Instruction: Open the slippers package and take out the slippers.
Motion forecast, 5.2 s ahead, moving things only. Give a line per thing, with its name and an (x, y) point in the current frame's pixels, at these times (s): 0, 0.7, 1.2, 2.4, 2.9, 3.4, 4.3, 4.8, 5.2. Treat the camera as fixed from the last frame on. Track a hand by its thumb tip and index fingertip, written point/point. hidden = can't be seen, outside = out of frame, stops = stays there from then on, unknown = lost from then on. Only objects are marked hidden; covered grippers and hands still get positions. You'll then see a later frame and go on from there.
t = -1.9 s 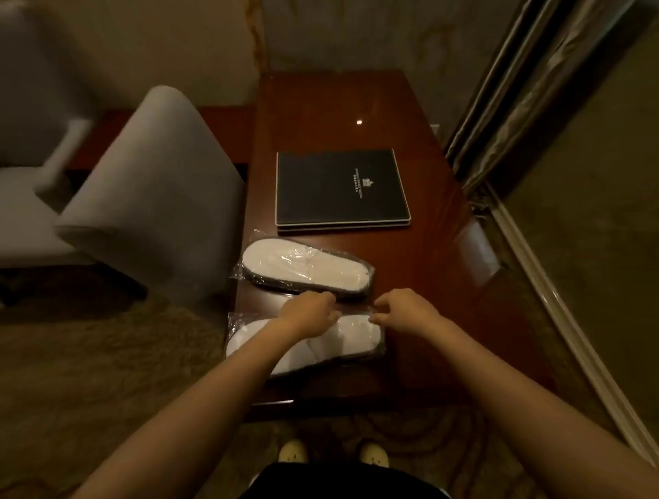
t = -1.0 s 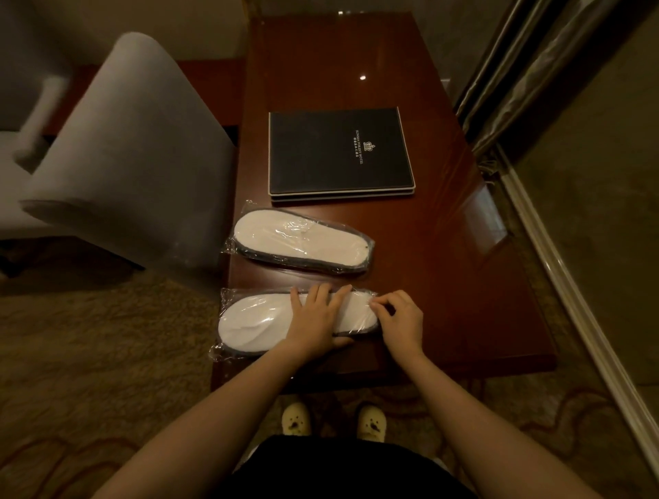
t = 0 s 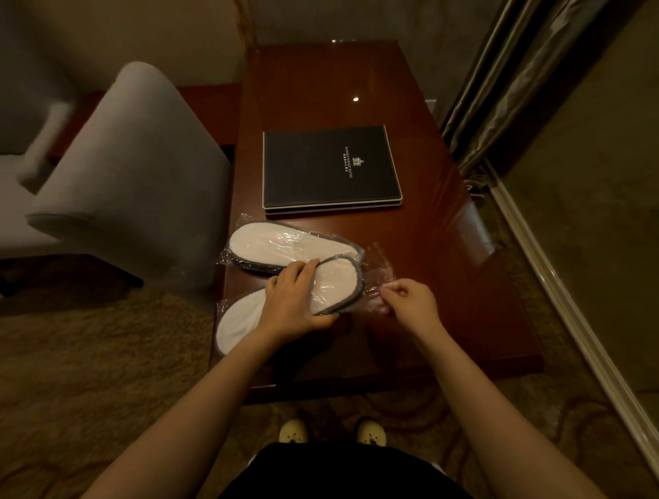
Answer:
white slipper with dark trim: (288, 305) (290, 305) (350, 276) (394, 238) (410, 213) (415, 231) (386, 210) stops
stacked pair of white slippers: (291, 246) (291, 246) (291, 246) (291, 246) (291, 246) (291, 246) (295, 235) (272, 233) (259, 214)
clear plastic slipper bag: (297, 305) (288, 306) (290, 298) (275, 297) (312, 307) (316, 325) stops
clear plastic slipper bag: (289, 245) (289, 245) (289, 245) (289, 245) (289, 245) (289, 245) (293, 234) (271, 232) (263, 216)
left hand: (338, 312)/(316, 255) (342, 317)/(320, 255) (334, 287)/(317, 250) (290, 252)/(291, 256) (339, 271)/(336, 271) (355, 292)/(346, 280) (334, 283)/(345, 236) (329, 278)/(337, 231) (329, 261)/(341, 207)
right hand: (381, 290)/(378, 292) (353, 275)/(355, 274) (398, 225)/(393, 225) (407, 208)/(401, 205) (431, 207)/(432, 208) (435, 237)/(437, 241) (355, 257)/(361, 257) (362, 246)/(359, 247) (373, 227)/(371, 226)

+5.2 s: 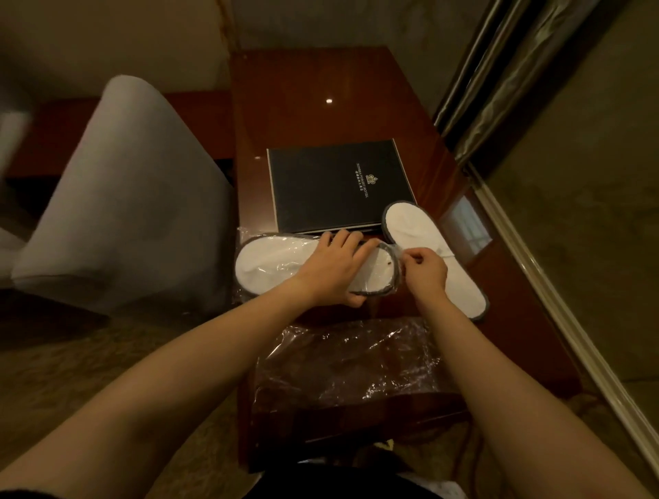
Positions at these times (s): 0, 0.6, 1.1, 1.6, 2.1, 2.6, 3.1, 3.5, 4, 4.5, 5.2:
stacked pair of white slippers: (314, 266) (326, 272) (365, 274) (359, 261) (349, 258) (343, 253) (363, 250) (366, 250) (403, 251) (458, 243) (489, 245)
clear plastic slipper bag: (316, 266) (319, 268) (341, 267) (346, 253) (332, 251) (331, 247) (341, 245) (334, 246) (335, 251) (350, 242) (353, 248)
left hand: (366, 297)/(374, 237) (366, 283)/(356, 218) (391, 289)/(387, 222) (378, 269)/(363, 205) (373, 264)/(356, 200) (370, 266)/(357, 200) (380, 266)/(370, 196) (378, 268)/(370, 198) (380, 270)/(373, 207) (389, 259)/(386, 195) (362, 227)/(367, 212)
right hand: (406, 255)/(402, 254) (393, 233)/(396, 224) (418, 221)/(406, 230) (432, 228)/(422, 242) (406, 242)/(398, 253) (403, 206)/(398, 206) (396, 205)/(378, 208) (382, 217)/(380, 205) (405, 232)/(405, 219) (421, 224)/(419, 218) (434, 219)/(428, 210)

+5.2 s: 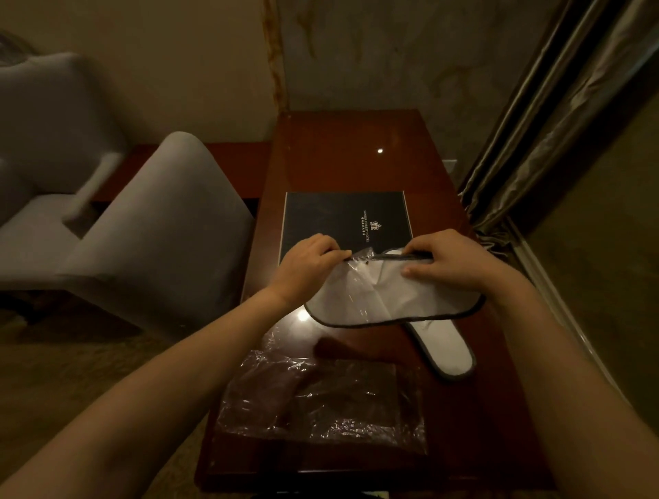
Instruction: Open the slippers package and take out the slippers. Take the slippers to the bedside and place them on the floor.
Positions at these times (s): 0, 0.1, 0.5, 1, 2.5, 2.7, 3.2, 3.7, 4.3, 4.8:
white slipper with dark trim: (443, 345) (443, 345) (443, 345) (443, 345) (449, 298) (453, 298) (455, 263) (173, 316) outside outside
stacked pair of white slippers: (391, 290) (396, 292) (412, 268) (435, 248) (460, 293) (461, 296) (464, 245) (259, 248) outside outside
clear plastic slipper bag: (329, 286) (331, 287) (332, 271) (303, 273) (312, 297) (312, 297) (312, 297) (312, 297) (312, 297) hidden
left hand: (337, 267)/(342, 254) (336, 270)/(342, 257) (350, 300)/(354, 251) (287, 286)/(324, 261) (421, 316)/(406, 316) (424, 317)/(417, 313) (411, 276)/(400, 259) (207, 293)/(201, 283) outside outside
right hand: (397, 267)/(395, 258) (400, 266)/(398, 258) (414, 248)/(418, 245) (457, 236)/(458, 237) (480, 301)/(482, 297) (480, 304)/(481, 301) (485, 266)/(488, 257) (286, 266)/(284, 249) outside outside

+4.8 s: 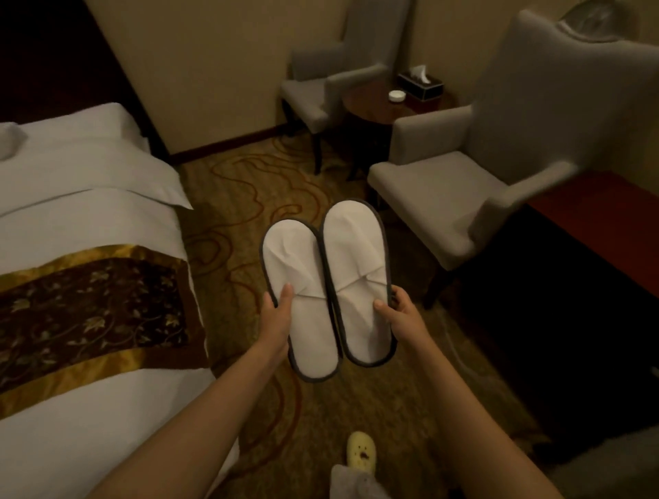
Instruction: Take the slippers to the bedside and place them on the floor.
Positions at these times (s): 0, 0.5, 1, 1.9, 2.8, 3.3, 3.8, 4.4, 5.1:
white slipper with dark trim: (302, 298) (281, 209) (254, 155) (206, 130) (203, 179) (238, 259) (235, 264) (199, 207) (132, 175)
stacked pair of white slippers: (358, 281) (326, 192) (288, 142) (222, 108) (194, 165) (233, 247) (233, 260) (200, 179) (200, 179)
left hand: (288, 282)/(275, 283) (266, 206)/(254, 216) (242, 155)/(232, 168) (196, 132)/(193, 144) (202, 190)/(203, 196) (235, 268)/(237, 276) (231, 273)/(232, 281) (190, 214)/(183, 221) (112, 153)/(97, 162)
right hand: (372, 296)/(378, 287) (339, 198)/(341, 194) (298, 145)/(300, 143) (232, 114)/(233, 116) (205, 168)/(201, 174) (237, 247)/(234, 249) (237, 257)/(231, 253) (185, 209)/(165, 212) (96, 150)/(83, 154)

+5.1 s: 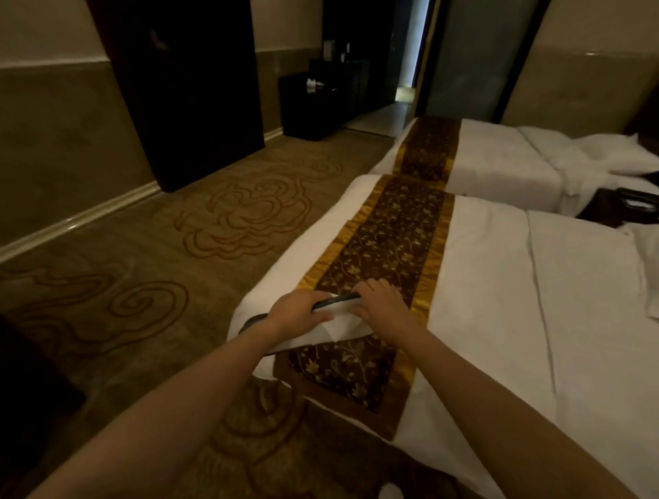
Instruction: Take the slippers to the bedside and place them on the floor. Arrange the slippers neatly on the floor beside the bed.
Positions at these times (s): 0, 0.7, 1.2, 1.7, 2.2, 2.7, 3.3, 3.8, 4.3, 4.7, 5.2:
white slipper with dark trim: (314, 327) (210, 204) (219, 159) (236, 130) (266, 123) (302, 109) (345, 109) (386, 112) (421, 117) (438, 126) (448, 177)
left hand: (334, 313)/(338, 299) (219, 194)/(224, 190) (226, 151)/(230, 151) (242, 125)/(247, 125) (272, 118)/(276, 119) (306, 105)/(310, 106) (349, 106)/(352, 108) (389, 109)/(392, 111) (425, 114)/(425, 117) (446, 125)/(445, 123) (447, 177)/(447, 180)
right hand: (352, 303)/(352, 291) (233, 188)/(240, 184) (238, 150)/(242, 147) (251, 124)/(254, 123) (279, 119)/(283, 119) (312, 105)/(315, 106) (353, 107)/(357, 108) (394, 110)/(398, 111) (430, 114)/(435, 115) (451, 124)/(454, 124) (442, 173)/(456, 177)

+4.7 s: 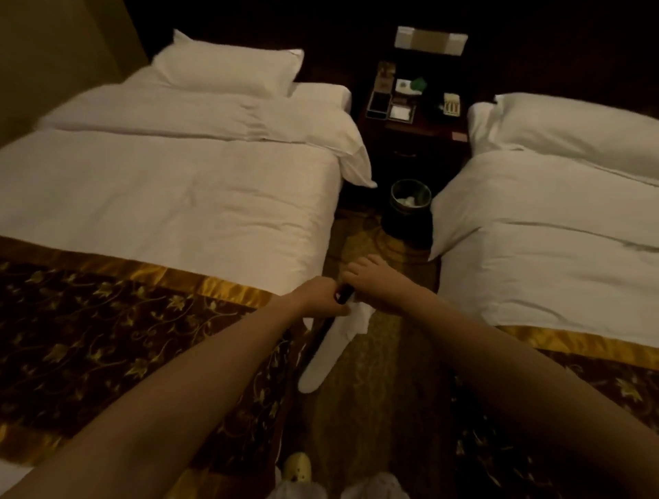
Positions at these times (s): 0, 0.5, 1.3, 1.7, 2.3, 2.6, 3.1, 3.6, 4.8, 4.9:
white slipper with dark trim: (334, 340) (357, 322) (352, 343) (364, 332) stops
white slipper with dark trim: hidden hidden (341, 355) (353, 365) (353, 361) (355, 352) (357, 361) (359, 375) (362, 376) (364, 374)
left hand: (350, 308)/(333, 310) (350, 323)/(348, 324) (342, 350)/(344, 351) (342, 364)/(342, 366) (345, 360)/(344, 361) (344, 347)/(349, 352) (333, 354)/(327, 348) (335, 366)/(327, 363) (349, 378)/(343, 367) (355, 384)/(348, 372)
right hand: (353, 290)/(341, 276) (353, 335)/(378, 305) (364, 360)/(368, 335) (370, 345)/(375, 323) (353, 355)/(357, 331) (352, 355)/(352, 349) (359, 360)/(357, 344) (344, 383)/(341, 353) (357, 389)/(370, 371) (364, 391)/(378, 375)

